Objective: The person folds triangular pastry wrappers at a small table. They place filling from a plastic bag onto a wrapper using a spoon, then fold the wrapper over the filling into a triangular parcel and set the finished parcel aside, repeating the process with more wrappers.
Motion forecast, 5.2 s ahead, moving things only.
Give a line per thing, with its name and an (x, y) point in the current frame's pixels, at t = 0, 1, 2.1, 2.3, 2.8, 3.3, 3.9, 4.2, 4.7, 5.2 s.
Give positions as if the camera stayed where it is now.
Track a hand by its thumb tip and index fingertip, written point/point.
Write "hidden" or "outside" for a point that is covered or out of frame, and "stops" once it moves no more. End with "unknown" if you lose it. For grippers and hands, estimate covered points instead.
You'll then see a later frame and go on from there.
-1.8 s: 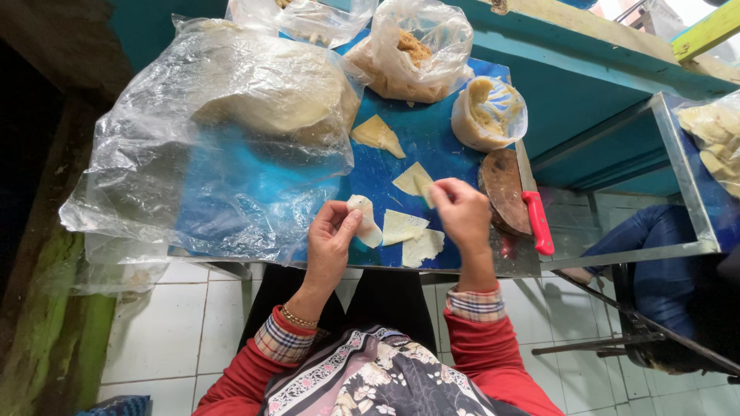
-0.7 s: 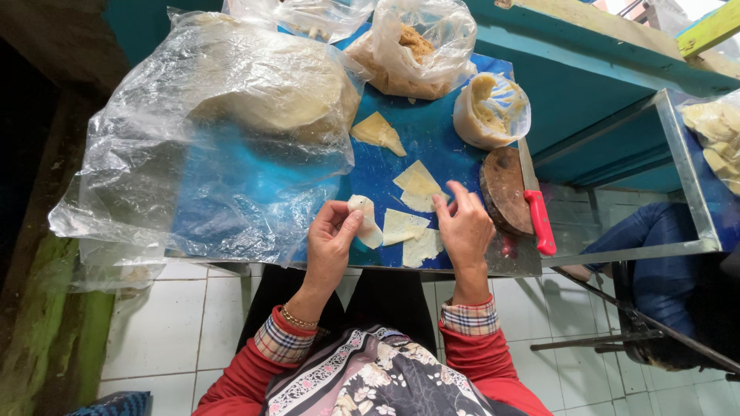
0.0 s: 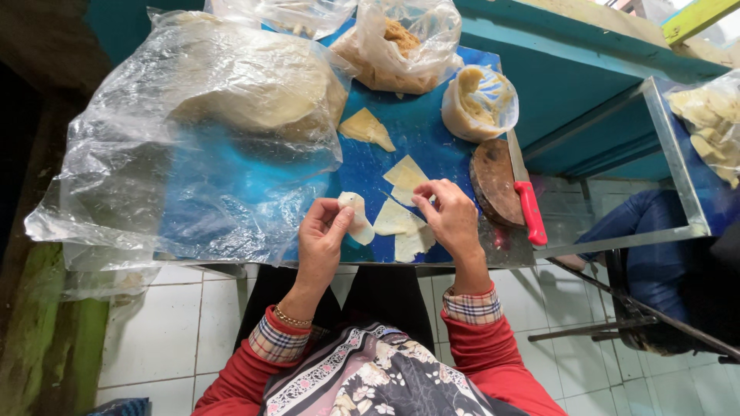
pale pastry wrapper: (357, 218) (357, 219) (356, 220) (355, 220) (356, 221) (379, 227) (412, 244) (410, 245) (408, 247) (404, 238)
pale pastry wrapper: (413, 244) (413, 244) (407, 256) (445, 216) (401, 217) (412, 225) stops
pale triangular pastry wrapper: (397, 218) (407, 207) stops
left hand: (349, 212)/(349, 209) (349, 209)/(351, 208) (347, 209)/(347, 208) (347, 210)/(348, 207) (347, 212)/(348, 209) (365, 215)/(369, 211) (390, 234)/(385, 217) (417, 264)/(406, 232) (394, 240)/(400, 222) (390, 228)/(397, 213)
right hand: (414, 198)/(417, 192) (420, 195)/(420, 194) (418, 262)/(423, 259) (449, 215)/(453, 210) (403, 223)/(405, 215) (415, 224)/(415, 213) (421, 231)/(416, 229) (425, 231)/(414, 226) (423, 244)/(416, 233) (413, 233)/(416, 229)

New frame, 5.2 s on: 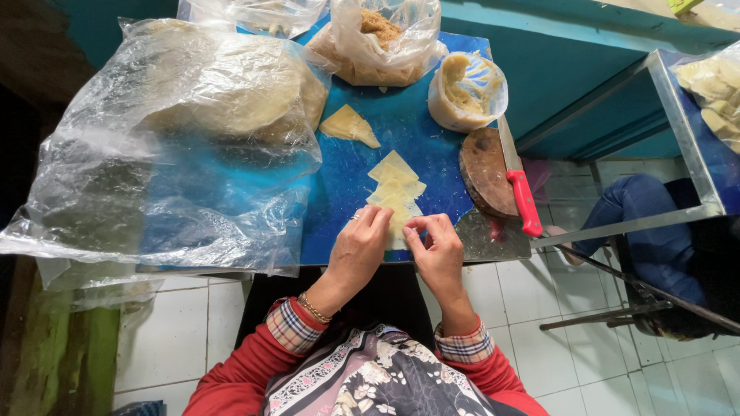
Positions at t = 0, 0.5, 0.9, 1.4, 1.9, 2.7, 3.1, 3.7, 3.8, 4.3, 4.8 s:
right hand: (407, 230)/(410, 225) (422, 139)/(414, 134) (453, 120)/(458, 113) (451, 116)/(459, 104) (417, 220)/(388, 201) (413, 222)/(383, 210) (432, 194)/(411, 185) (426, 163)/(399, 157) (424, 159)/(394, 145) (430, 178)/(414, 176) (426, 213)/(404, 216)

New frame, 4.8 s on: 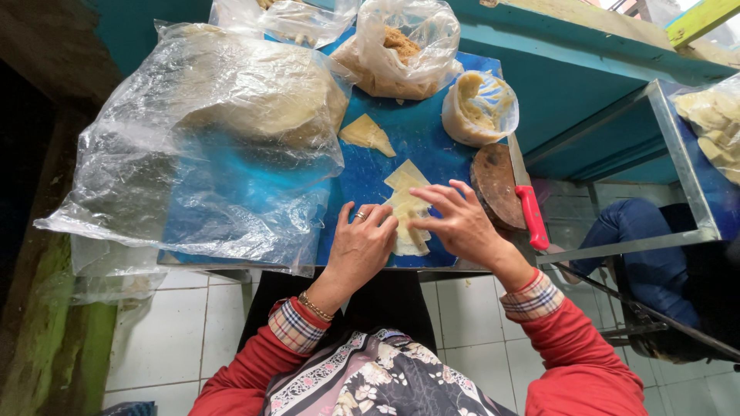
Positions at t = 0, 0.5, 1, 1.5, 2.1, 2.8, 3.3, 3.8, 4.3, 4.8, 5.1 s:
small spoon: hidden hidden hidden hidden (409, 46) (413, 226) (407, 229) (433, 148) hidden hidden hidden
left hand: (392, 231)/(391, 226) (391, 233)/(390, 227) (397, 230)/(391, 227) (394, 240)/(394, 230) (390, 236)/(392, 227) (384, 220)/(387, 206) (385, 243)/(395, 233) (382, 241)/(385, 229) (385, 245)/(376, 237) (376, 239)/(367, 237) (382, 238)/(375, 237)
right hand: (434, 222)/(414, 223) (433, 179)/(409, 163) (461, 144)/(469, 114) (397, 64)/(398, 58) (425, 46)/(419, 48) (431, 227)/(432, 222) (434, 238)/(423, 226) (457, 153)/(452, 148) (411, 94)/(414, 76) (417, 252)/(423, 249) (411, 247)/(418, 240)

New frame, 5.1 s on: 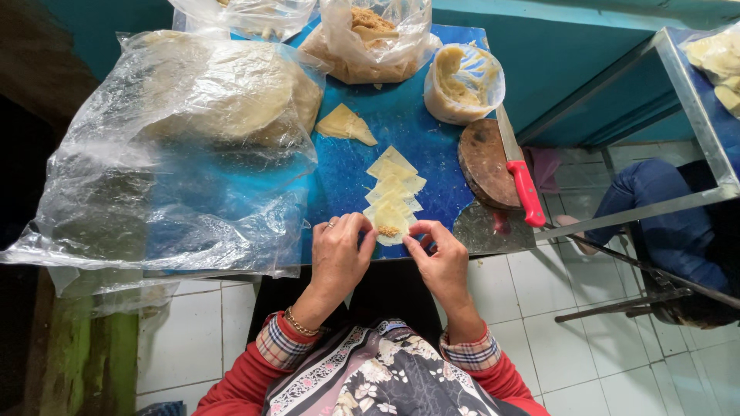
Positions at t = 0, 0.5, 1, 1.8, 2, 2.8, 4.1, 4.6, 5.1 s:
pale pastry wrapper: (390, 235) (389, 234) (386, 225) (388, 221) (386, 219) (386, 211) outside hidden hidden
small spoon: hidden hidden hidden hidden hidden hidden hidden (392, 37) (415, 60)
left hand: (375, 231)/(367, 231) (384, 245)/(383, 237) (386, 222)/(381, 220) (385, 212)/(378, 211) (387, 211)/(379, 210) (387, 209)/(381, 211) (387, 225)/(390, 222) (390, 224)/(389, 221) (381, 209)/(383, 200)
right hand: (406, 237)/(412, 229) (391, 250)/(392, 230) (392, 226)/(395, 220) (392, 221)/(395, 214) (389, 219)/(393, 212) (396, 210)/(394, 201) outside (397, 37)/(400, 40) (444, 65)/(438, 76)

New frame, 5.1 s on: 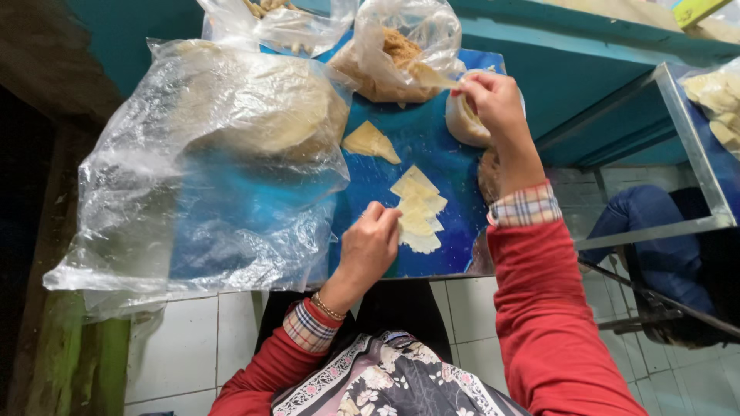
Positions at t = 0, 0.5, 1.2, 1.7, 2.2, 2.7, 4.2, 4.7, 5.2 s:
pale pastry wrapper: (420, 238) (420, 238) (420, 238) (420, 238) (420, 238) (414, 236) (414, 231) (412, 228) (412, 223)
small spoon: (434, 79) (427, 221) (442, 195) (392, 50) hidden hidden hidden hidden hidden
left hand: (396, 224)/(399, 216) (401, 235)/(413, 224) (394, 232)/(402, 223) (388, 235)/(387, 226) (390, 230)/(385, 227) (396, 229)/(390, 224) (407, 225)/(400, 222) (409, 223)/(402, 225) (402, 221)/(401, 218)
right hand: (462, 85)/(455, 95) (453, 227)/(453, 222) (474, 205)/(472, 201) (407, 55)/(394, 35) (433, 244)/(442, 239) (425, 236)/(429, 232) (413, 231)/(416, 226) (411, 224)/(415, 219) (412, 218)/(418, 216)

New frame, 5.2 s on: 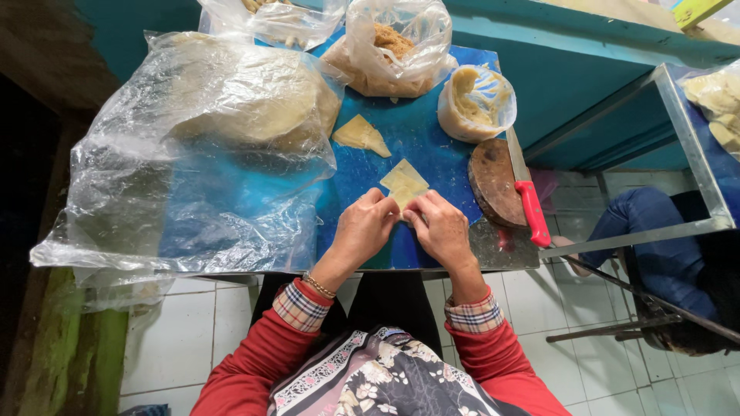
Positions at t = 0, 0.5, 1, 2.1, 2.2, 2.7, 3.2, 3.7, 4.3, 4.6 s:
pale pastry wrapper: (401, 215) (398, 216) (399, 245) (402, 240) (401, 241) (400, 221) hidden hidden hidden hidden
small spoon: hidden hidden hidden hidden hidden hidden hidden (401, 59) (396, 47) (417, 53)
left hand: (395, 216)/(394, 213) (384, 211)/(394, 203) (384, 205)/(393, 193) (400, 243)/(390, 244) (396, 251)/(395, 238) (393, 223)/(391, 227) (401, 237)/(395, 240) (406, 246)/(399, 247) (404, 244)/(395, 247) (399, 235)/(394, 236)
right hand: (405, 213)/(411, 211) (402, 221)/(407, 215) (402, 251)/(407, 248) (409, 250)/(409, 237) (407, 251)/(407, 235) (411, 221)/(411, 212) outside (410, 68)/(409, 70) (400, 46)/(400, 47) (433, 49)/(433, 54)

